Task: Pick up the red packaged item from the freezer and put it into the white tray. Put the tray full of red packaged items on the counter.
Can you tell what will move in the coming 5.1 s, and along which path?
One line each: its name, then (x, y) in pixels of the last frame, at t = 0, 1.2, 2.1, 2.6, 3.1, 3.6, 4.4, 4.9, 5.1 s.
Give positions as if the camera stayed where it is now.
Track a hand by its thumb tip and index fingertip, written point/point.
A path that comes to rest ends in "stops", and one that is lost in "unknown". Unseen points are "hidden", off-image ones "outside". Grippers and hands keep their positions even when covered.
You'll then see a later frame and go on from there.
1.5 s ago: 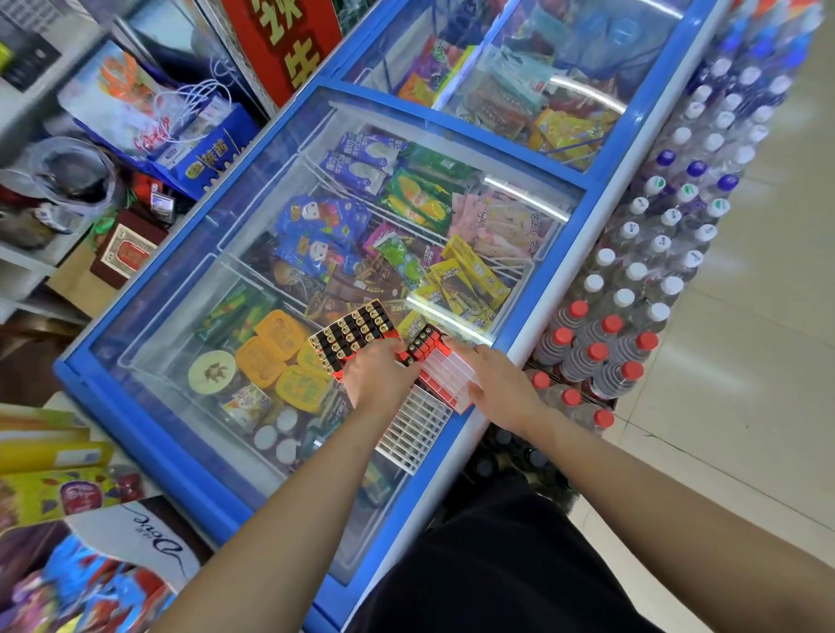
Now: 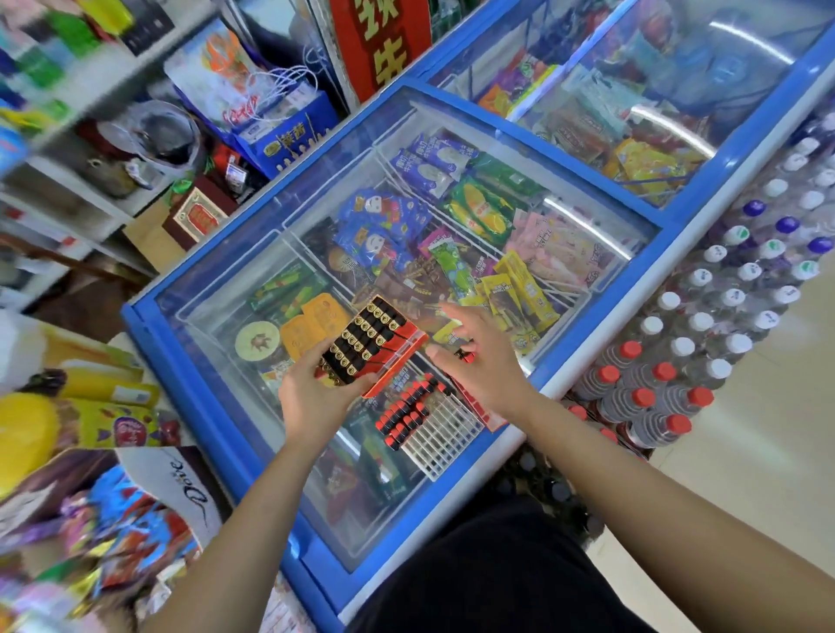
full red tray of gold-topped lighters: (373, 346) (326, 476) outside outside outside outside outside outside outside
left hand: (377, 374)/(336, 336) (274, 550)/(261, 516) outside outside outside outside outside outside outside
right hand: (429, 347)/(438, 306) (336, 449)/(325, 447) outside outside outside outside outside outside outside

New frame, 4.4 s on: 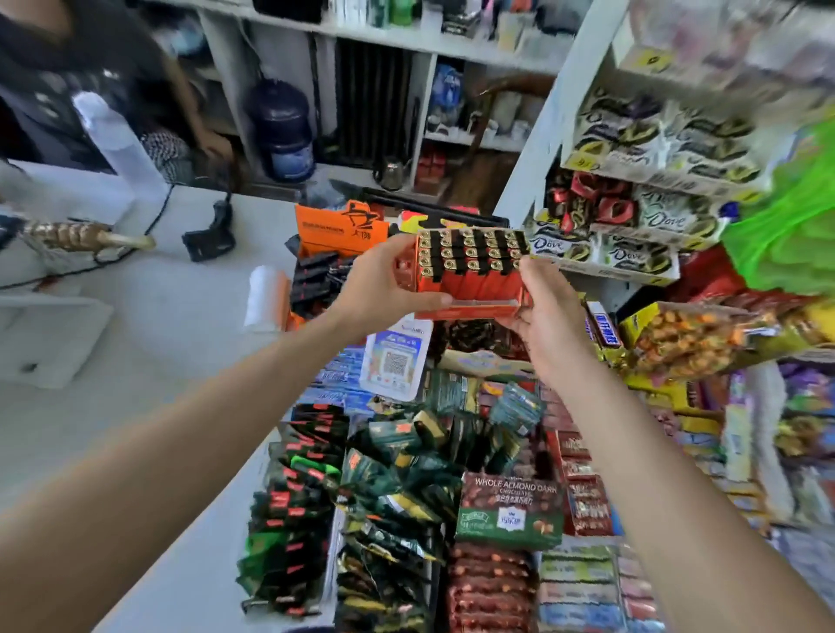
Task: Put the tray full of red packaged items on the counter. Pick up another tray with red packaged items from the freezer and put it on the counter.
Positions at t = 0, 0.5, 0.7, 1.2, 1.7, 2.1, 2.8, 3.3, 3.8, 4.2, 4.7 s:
full red tray of gold-topped lighters: (471, 270) (473, 207) (471, 208) (476, 222) (483, 220) (476, 209) (476, 209) hidden hidden hidden hidden
left hand: (451, 299)/(435, 251) (455, 211)/(442, 173) (447, 212)/(439, 176) (453, 223)/(445, 184) (462, 228)/(460, 183) (453, 284)/(458, 270) outside outside outside outside outside
right hand: (520, 253)/(510, 260) (496, 177)/(496, 186) (491, 184)/(490, 192) (498, 202)/(506, 203) (497, 233)/(512, 215) (512, 336)/(517, 320) outside outside outside outside outside

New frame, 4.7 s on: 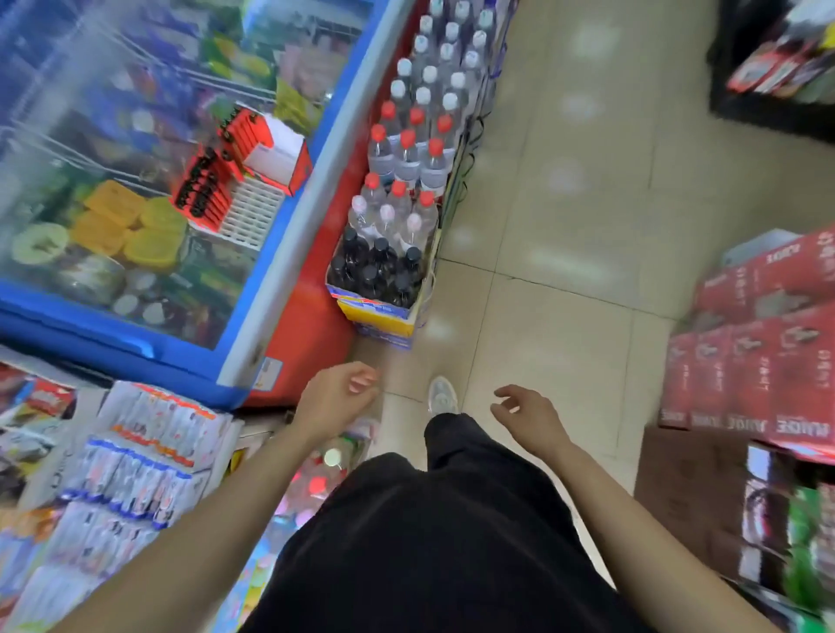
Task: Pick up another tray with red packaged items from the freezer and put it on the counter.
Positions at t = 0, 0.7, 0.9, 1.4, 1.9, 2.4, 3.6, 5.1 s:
mostly empty red and white lighter box: (266, 149) (266, 149) (266, 149) (269, 143) (260, 145) (271, 198) (342, 505) outside
white grid tray with red and black lighters: (227, 201) (227, 201) (227, 201) (228, 202) (154, 196) (145, 183) stops
left hand: (376, 389)/(379, 381) (235, 241)/(210, 218) (211, 191)/(150, 174) (199, 190)/(173, 176) (144, 191)/(71, 176) (224, 172)/(222, 164) (355, 568)/(335, 562) outside
right hand: (495, 406)/(495, 395) (315, 180)/(316, 168) (290, 141)/(300, 123) (280, 127)/(276, 124) (278, 119)/(274, 128) (283, 155)/(288, 167) (326, 459)/(302, 465) outside

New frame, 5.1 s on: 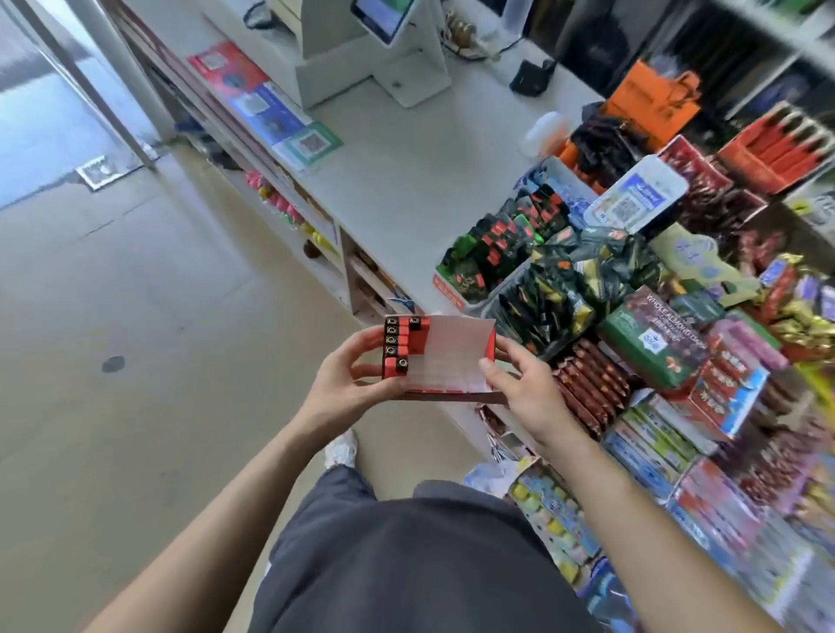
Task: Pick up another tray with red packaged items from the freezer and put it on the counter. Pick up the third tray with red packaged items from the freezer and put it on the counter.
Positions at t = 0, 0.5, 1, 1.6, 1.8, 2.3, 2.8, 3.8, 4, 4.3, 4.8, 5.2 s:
mostly empty red and white lighter box: (440, 356) (563, 139) (681, 69) outside (790, 7) (760, 45) (756, 53) (764, 34) hidden hidden hidden hidden
left hand: (411, 381)/(396, 329) (526, 168)/(528, 141) (630, 109)/(648, 76) (749, 25)/outside (749, 39)/(775, 8) (715, 77)/(743, 53) (717, 78)/(751, 51) (577, 301)/(592, 310) (520, 366)/(534, 379) (473, 457)/(480, 467) (505, 576)/(512, 582) outside
right hand: (482, 361)/(482, 337) (602, 192)/(608, 172) (702, 126)/(714, 128) (795, 68)/(834, 49) (775, 97)/(808, 81) (763, 112)/(800, 95) (759, 120)/(795, 99) (561, 401)/(566, 396) (492, 463)/(500, 462) (407, 558)/(414, 561) outside outside

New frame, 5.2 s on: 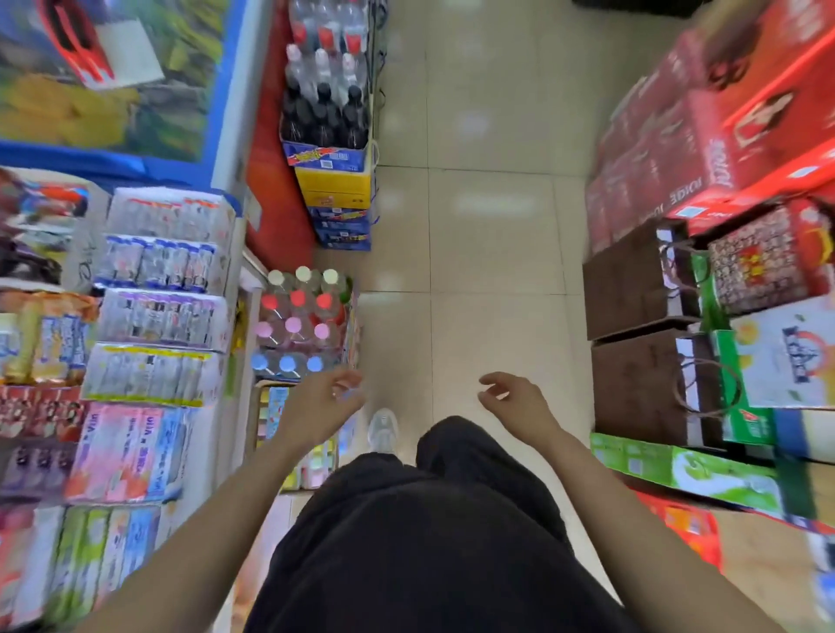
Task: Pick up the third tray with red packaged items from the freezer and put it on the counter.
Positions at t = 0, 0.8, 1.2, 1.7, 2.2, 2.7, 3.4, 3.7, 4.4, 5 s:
white grid tray with red and black lighters: (104, 46) (104, 46) (104, 46) (121, 52) (160, 55) (199, 35) (281, 11) (308, 69) (398, 353) (413, 572)
left hand: (362, 396)/(363, 386) (340, 178)/(336, 172) (258, 90)/(254, 87) (83, 0)/(22, 1) (124, 17)/(114, 30) outside outside outside/(267, 10) (464, 315)/(416, 388) (465, 576)/outside
right hand: (481, 395)/(479, 385) (435, 131)/(429, 132) (333, 54)/(327, 59) (220, 19)/(219, 21) (155, 11)/outside outside outside (333, 15)/(304, 4) (414, 301)/(371, 313) (393, 529)/(356, 563)

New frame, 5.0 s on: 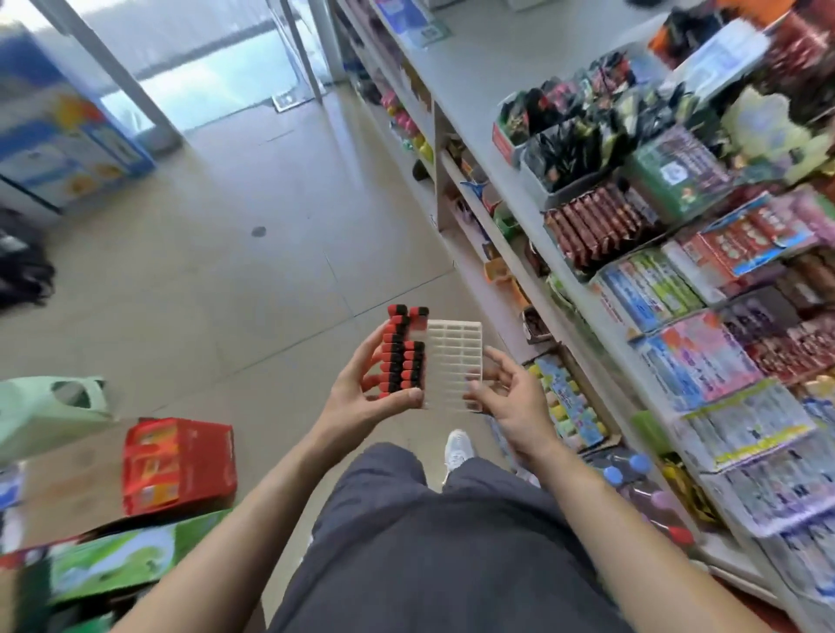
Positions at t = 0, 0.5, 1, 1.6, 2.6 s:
white grid tray with red and black lighters: (432, 360) (413, 213) (488, 80) (539, 20) (565, 39)
left hand: (424, 393)/(396, 320) (399, 220)/(384, 179) (470, 82)/(467, 46) (519, 27)/(523, 5) (546, 47)/(557, 25)
right hand: (470, 385)/(482, 350) (450, 239)/(459, 216) (512, 112)/(531, 95) (554, 48)/(569, 35) (528, 75)/(562, 65)

